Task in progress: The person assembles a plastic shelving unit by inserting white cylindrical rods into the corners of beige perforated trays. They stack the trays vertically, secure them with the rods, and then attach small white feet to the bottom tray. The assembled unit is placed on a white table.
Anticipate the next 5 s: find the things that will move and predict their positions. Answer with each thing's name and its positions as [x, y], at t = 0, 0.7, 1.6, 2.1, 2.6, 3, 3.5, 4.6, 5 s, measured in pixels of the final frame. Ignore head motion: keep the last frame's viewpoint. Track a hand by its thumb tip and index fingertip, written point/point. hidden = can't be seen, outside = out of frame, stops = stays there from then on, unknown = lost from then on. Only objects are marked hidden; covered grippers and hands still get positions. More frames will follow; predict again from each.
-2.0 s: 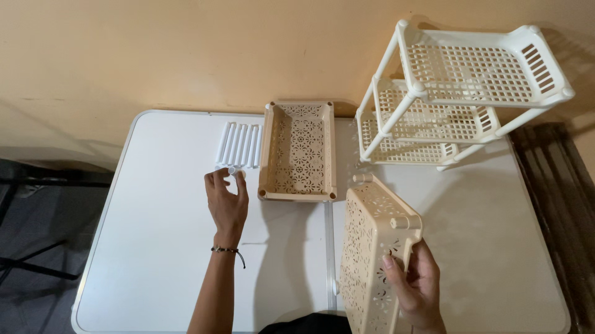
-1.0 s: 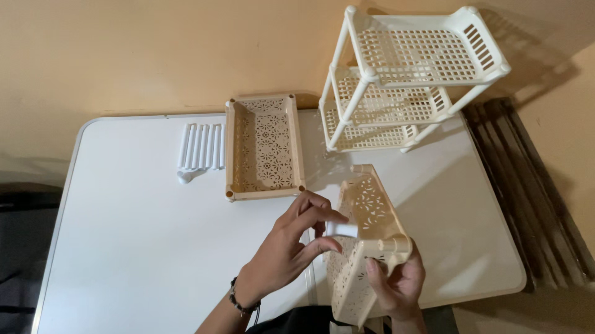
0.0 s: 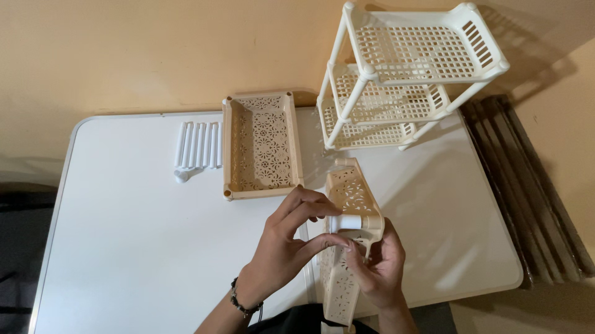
beige perforated tray: [350, 239] [351, 238] [349, 238] [350, 239] [360, 217] [346, 256] [349, 249] [350, 242] [348, 242]
small white plastic foot: [346, 223] [350, 224] [347, 226] [351, 227] [355, 268] [338, 328] [346, 323] stops
small white plastic foot: [183, 174] [183, 174] [183, 174] [183, 174] [183, 174] [183, 174] [183, 174] [229, 194] [288, 223]
left hand: [344, 244]/[337, 210] [342, 248]/[329, 198] [344, 245]/[336, 211] [341, 247]/[340, 211] [318, 205]/[318, 164] [343, 196]/[346, 187] [355, 230]/[354, 210] [244, 195]/[237, 188] [311, 226]/[314, 193]
right hand: [351, 246]/[355, 227] [349, 245]/[357, 227] [349, 247]/[355, 227] [350, 248]/[355, 220] [354, 272]/[358, 250] [342, 329]/[342, 288] [362, 254]/[375, 211] [374, 254]/[388, 217] [372, 250]/[387, 214]

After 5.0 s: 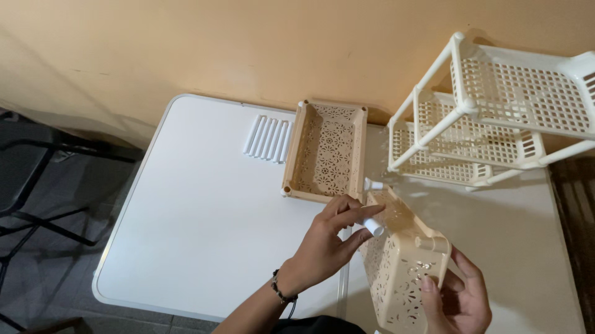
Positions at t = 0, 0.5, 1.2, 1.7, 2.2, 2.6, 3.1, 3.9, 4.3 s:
beige perforated tray: [402, 262] [412, 261] [417, 262] [416, 263] [413, 263] [416, 259] [433, 257] [340, 257] [334, 252]
small white plastic foot: [372, 225] [422, 222] [442, 229] [447, 231] [441, 231] [432, 229] [412, 196] hidden hidden
left hand: [373, 236]/[384, 205] [396, 234]/[401, 209] [410, 244]/[412, 212] [418, 253]/[408, 202] [415, 252]/[411, 215] [418, 274]/[392, 204] [397, 290]/[382, 212] [282, 237]/[278, 209] [278, 233]/[277, 208]
right hand: [427, 277]/[451, 246] [423, 275]/[444, 243] [430, 274]/[454, 243] [429, 274]/[451, 243] [425, 274]/[449, 243] [431, 271]/[456, 244] [435, 286]/[433, 229] [414, 236]/[395, 229] [403, 232]/[384, 225]

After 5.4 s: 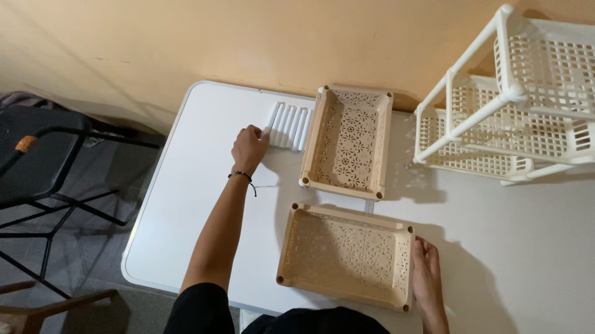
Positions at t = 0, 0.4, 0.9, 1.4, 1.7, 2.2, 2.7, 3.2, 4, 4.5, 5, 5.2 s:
beige perforated tray: [347, 257] [346, 255] [346, 255] [346, 255] [346, 255] [346, 253] [358, 276] [355, 291] [334, 305] [347, 307] [342, 306] [348, 307]
small white plastic foot: hidden hidden hidden hidden hidden hidden [311, 210] [329, 222] [326, 239] [341, 242] [339, 237] [344, 240]
white cylindrical rod: [271, 121] [269, 113] [336, 273] [348, 258] [346, 242] [368, 219] [400, 231] [400, 233] [423, 264] [426, 282] [424, 282] [422, 271]
left hand: [266, 135]/[258, 132] [265, 140]/[263, 138] [337, 257]/[342, 251] [334, 243]/[349, 246] [342, 232]/[348, 221] [300, 228]/[289, 207] [317, 232]/[304, 219] [341, 260]/[351, 214] [306, 226]/[346, 228] [320, 225]/[346, 244] [320, 220]/[348, 240] [324, 224]/[345, 241]
right hand: [419, 242]/[416, 238] [454, 253]/[460, 251] [354, 234]/[342, 239] [358, 227]/[347, 227] [354, 237]/[341, 233] [356, 231]/[348, 229] [360, 244]/[373, 223] [359, 232]/[365, 236] [415, 250]/[412, 229] [416, 254]/[419, 237] [423, 263]/[426, 246] [435, 249]/[429, 250]

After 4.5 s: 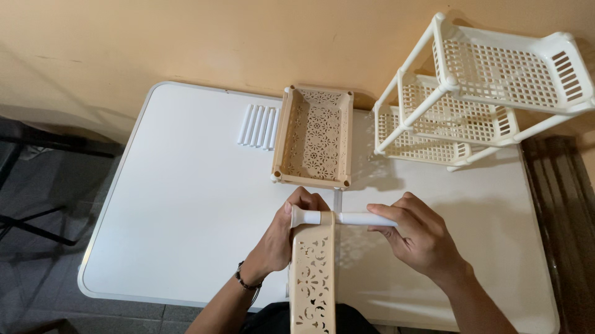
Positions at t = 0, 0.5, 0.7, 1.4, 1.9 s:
white cylindrical rod: [368, 219] [368, 220] [369, 222] [365, 231] [367, 231]
right hand: [372, 226]/[372, 208] [377, 231]/[379, 217] [388, 221]/[383, 223] [375, 245]/[372, 218] [379, 247]/[370, 227]

